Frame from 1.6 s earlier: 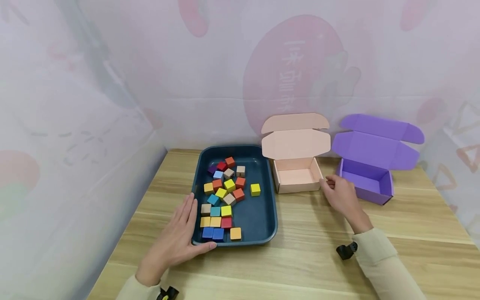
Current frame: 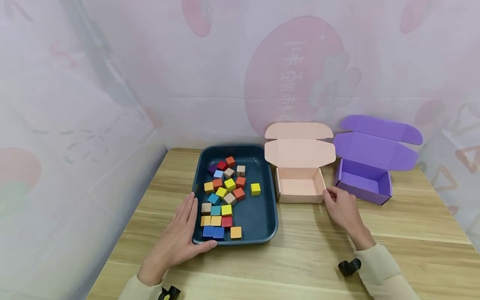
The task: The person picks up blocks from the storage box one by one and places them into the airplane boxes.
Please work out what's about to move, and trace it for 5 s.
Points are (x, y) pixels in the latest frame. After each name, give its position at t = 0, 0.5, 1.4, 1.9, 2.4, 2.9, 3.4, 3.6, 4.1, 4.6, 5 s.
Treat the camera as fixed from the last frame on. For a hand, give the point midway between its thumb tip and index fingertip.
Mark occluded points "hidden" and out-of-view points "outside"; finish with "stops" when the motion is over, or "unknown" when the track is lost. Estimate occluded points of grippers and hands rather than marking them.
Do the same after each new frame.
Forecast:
light orange cube: (235, 232) (235, 232) (235, 232) (235, 232) (235, 232) (235, 232) (237, 232) (240, 226) (260, 206) (284, 190) (290, 188)
right hand: (318, 188) (319, 193) (306, 191) (256, 213) (235, 228) (231, 234) (232, 232) (235, 228) (256, 207) (281, 192) (286, 189)

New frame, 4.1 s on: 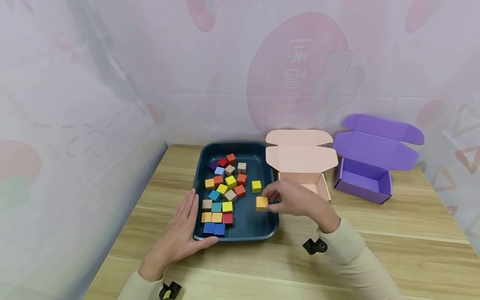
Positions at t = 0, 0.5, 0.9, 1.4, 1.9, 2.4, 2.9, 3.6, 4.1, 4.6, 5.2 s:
light orange cube: (262, 203) (286, 188) (291, 186) (288, 190) (287, 189) (285, 186) (284, 183) stops
right hand: (258, 205) (282, 189) (287, 187) (283, 191) (284, 191) (282, 189) (280, 186) (279, 181) (261, 180) (252, 188) (247, 188)

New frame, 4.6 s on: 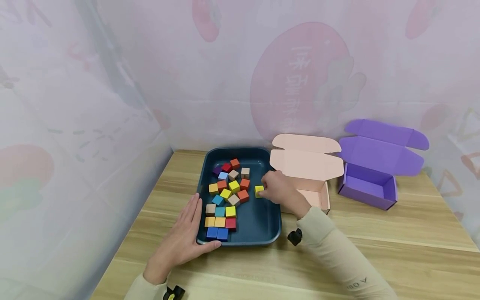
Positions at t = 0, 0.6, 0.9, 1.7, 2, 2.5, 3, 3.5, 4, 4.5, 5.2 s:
yellow cube: (259, 191) (258, 190) (256, 191) (275, 184) (286, 186) (291, 193) (289, 194) (288, 194) (285, 194) stops
right hand: (254, 193) (250, 192) (250, 193) (268, 186) (278, 189) (286, 199) (283, 200) (284, 201) (283, 201) (283, 197) (255, 180)

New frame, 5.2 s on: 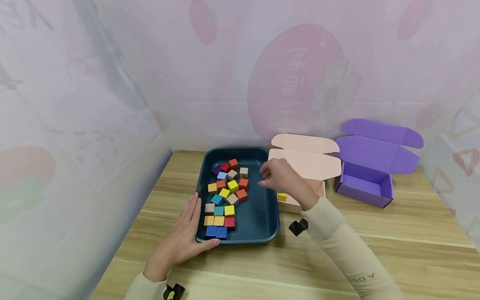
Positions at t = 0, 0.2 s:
right hand: (253, 179) (243, 181)

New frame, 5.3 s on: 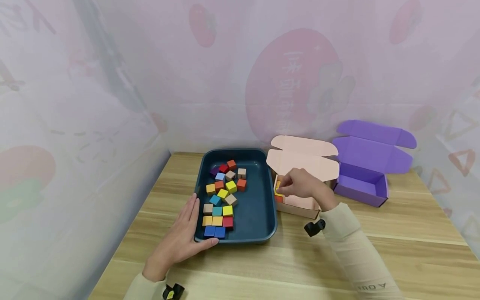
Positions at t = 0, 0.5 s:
right hand: (272, 192) (249, 181)

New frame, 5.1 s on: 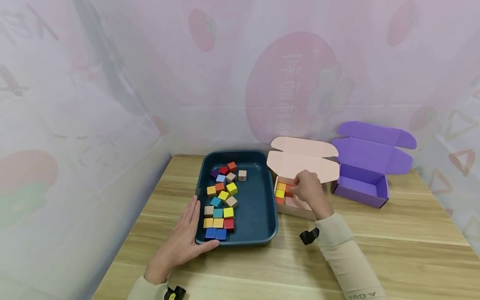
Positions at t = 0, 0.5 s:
right hand: (284, 189) (253, 179)

